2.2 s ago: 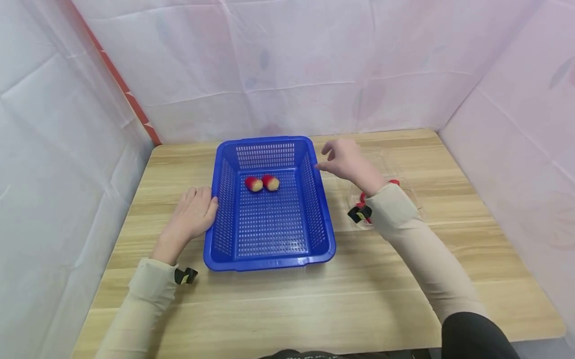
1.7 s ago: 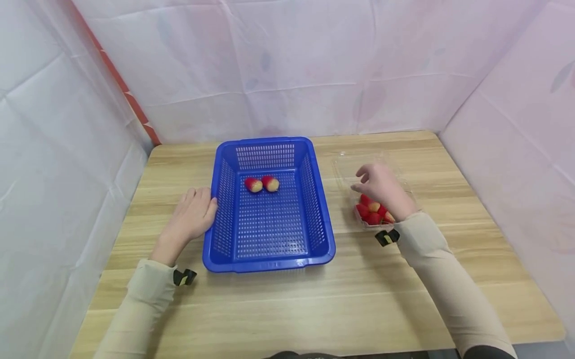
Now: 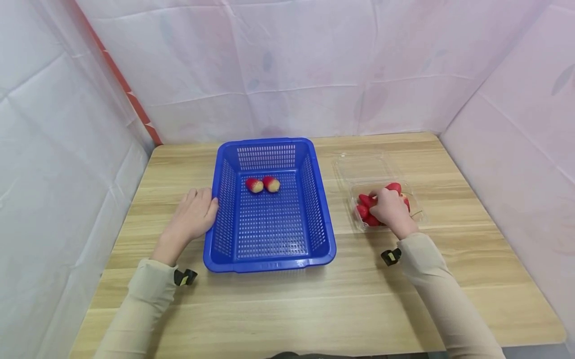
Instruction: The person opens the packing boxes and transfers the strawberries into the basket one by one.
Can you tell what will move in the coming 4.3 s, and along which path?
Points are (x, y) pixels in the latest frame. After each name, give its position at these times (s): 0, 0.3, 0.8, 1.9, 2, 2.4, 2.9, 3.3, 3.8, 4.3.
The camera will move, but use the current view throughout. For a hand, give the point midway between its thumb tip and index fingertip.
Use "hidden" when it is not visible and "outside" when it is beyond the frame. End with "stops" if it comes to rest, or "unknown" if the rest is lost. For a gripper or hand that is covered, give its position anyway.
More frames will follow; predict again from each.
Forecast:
red strawberry with pale top: (367, 200) (368, 200) (370, 196) (315, 166) (308, 165) (290, 166) (286, 174) (284, 179) stops
right hand: (385, 203) (386, 204) (386, 199) (328, 166) (320, 165) (304, 169) (296, 172) (295, 177) (293, 180) (297, 177)

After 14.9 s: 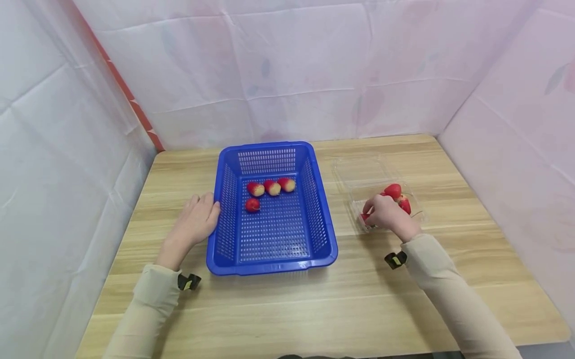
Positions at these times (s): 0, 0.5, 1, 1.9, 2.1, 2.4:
red strawberry with green cap: (367, 217) (366, 213) (370, 204) (336, 179) (321, 176) (300, 175)
right hand: (376, 220) (375, 217) (380, 205) (345, 181) (330, 177) (311, 176)

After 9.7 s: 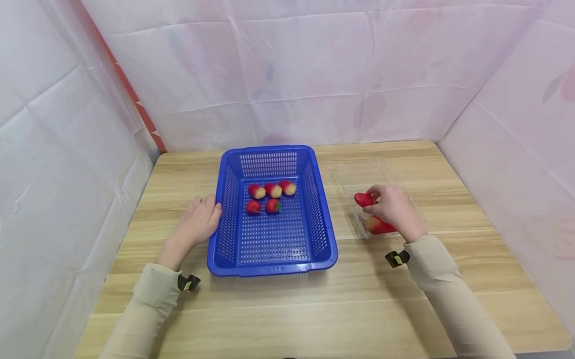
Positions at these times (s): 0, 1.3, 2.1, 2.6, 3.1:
large strawberry with leafy stem: (364, 199) (292, 188) (284, 204) (285, 204) (291, 206)
right hand: (376, 204) (299, 193) (297, 205) stops

